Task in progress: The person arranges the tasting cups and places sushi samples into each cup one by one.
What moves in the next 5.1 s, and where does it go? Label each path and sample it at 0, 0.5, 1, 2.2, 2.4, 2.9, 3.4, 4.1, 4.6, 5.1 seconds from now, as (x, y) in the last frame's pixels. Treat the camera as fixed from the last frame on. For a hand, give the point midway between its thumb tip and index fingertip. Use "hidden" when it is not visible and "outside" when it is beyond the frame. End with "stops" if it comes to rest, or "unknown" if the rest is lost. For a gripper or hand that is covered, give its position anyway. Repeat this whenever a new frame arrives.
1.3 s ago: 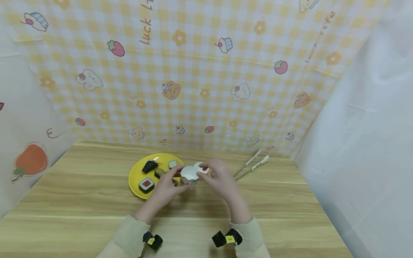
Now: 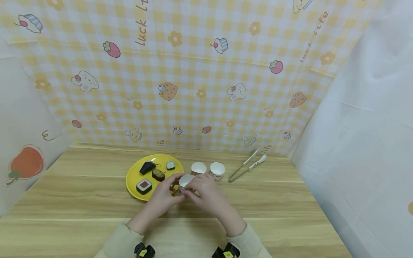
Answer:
green patterned paper cup: (187, 181) (187, 181) (186, 181) (195, 171) (197, 171) (199, 170) (199, 174) (197, 184) stops
pinkish patterned paper cup: hidden hidden hidden (181, 184) (181, 183) (178, 180) (173, 179) (170, 185) stops
white scalloped paper cup: (184, 188) (184, 188) (183, 189) (180, 189) (180, 188) (177, 185) (173, 184) (170, 191) stops
left hand: (184, 186) (185, 186) (182, 189) (178, 186) (177, 185) (173, 182) (168, 181) (165, 187) stops
right hand: (181, 193) (182, 193) (183, 192) (193, 182) (195, 180) (198, 179) (196, 184) (195, 192) stops

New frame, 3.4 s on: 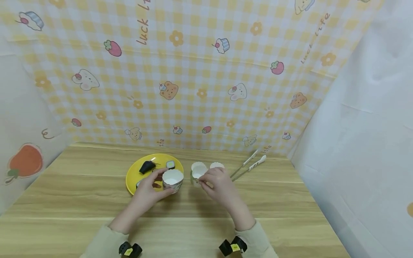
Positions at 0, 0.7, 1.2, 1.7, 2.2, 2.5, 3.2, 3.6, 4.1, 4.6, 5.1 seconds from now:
green patterned paper cup: (199, 174) (198, 184) (198, 184) (197, 187) stops
pinkish patterned paper cup: (173, 178) (170, 185) (171, 186) (171, 186) (171, 186) (171, 187) (172, 187) (172, 187) (174, 190) (175, 192) (177, 193)
white scalloped paper cup: (173, 184) (170, 191) (171, 191) (171, 191) (171, 192) (171, 192) (172, 193) (172, 193) (174, 195) (175, 197) (176, 199)
left hand: (169, 181) (166, 187) (167, 187) (167, 188) (167, 188) (167, 188) (167, 188) (167, 189) (169, 192) (172, 193) (173, 195)
right hand: (196, 184) (195, 192) (195, 192) (194, 194) (193, 195) (193, 196) (193, 193) (191, 193) (185, 195) (183, 199) (182, 202)

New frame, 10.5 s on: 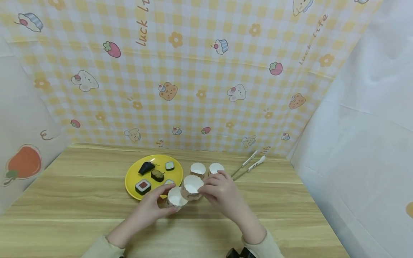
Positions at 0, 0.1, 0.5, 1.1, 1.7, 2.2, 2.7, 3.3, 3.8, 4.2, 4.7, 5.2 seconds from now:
pinkish patterned paper cup: (192, 187) (195, 186) (204, 180) (213, 177) (219, 178) (219, 180) (221, 186) (220, 188) stops
right hand: (197, 196) (199, 194) (208, 189) (216, 186) (220, 186) (222, 188) (223, 192) (221, 195) stops

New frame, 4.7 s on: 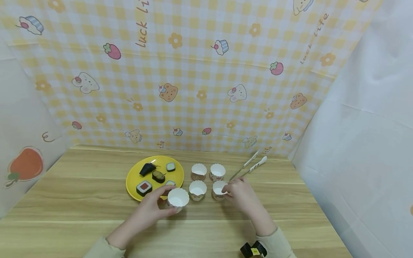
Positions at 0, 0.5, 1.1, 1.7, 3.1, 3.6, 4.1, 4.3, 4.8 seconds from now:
white scalloped paper cup: (178, 200) (178, 200) (179, 200) (180, 201) (182, 204) (184, 206) (186, 209) stops
left hand: (175, 200) (175, 200) (176, 201) (176, 201) (180, 205) (181, 206) (183, 208) (184, 209) (185, 211)
right hand: (221, 197) (220, 196) (217, 196) (213, 198) (195, 211) (193, 214) (193, 217) stops

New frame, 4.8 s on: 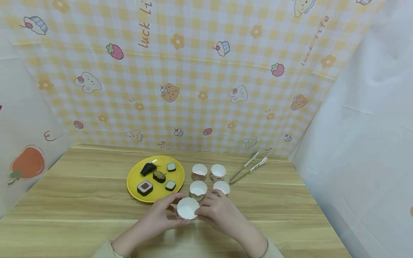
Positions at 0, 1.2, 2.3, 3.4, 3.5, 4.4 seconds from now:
white scalloped paper cup: (188, 210) (188, 210) (195, 209) (197, 214) stops
left hand: (186, 210) (185, 208) (152, 177) (116, 170) (115, 170) (119, 177)
right hand: (194, 219) (194, 219) (200, 218) (202, 222) stops

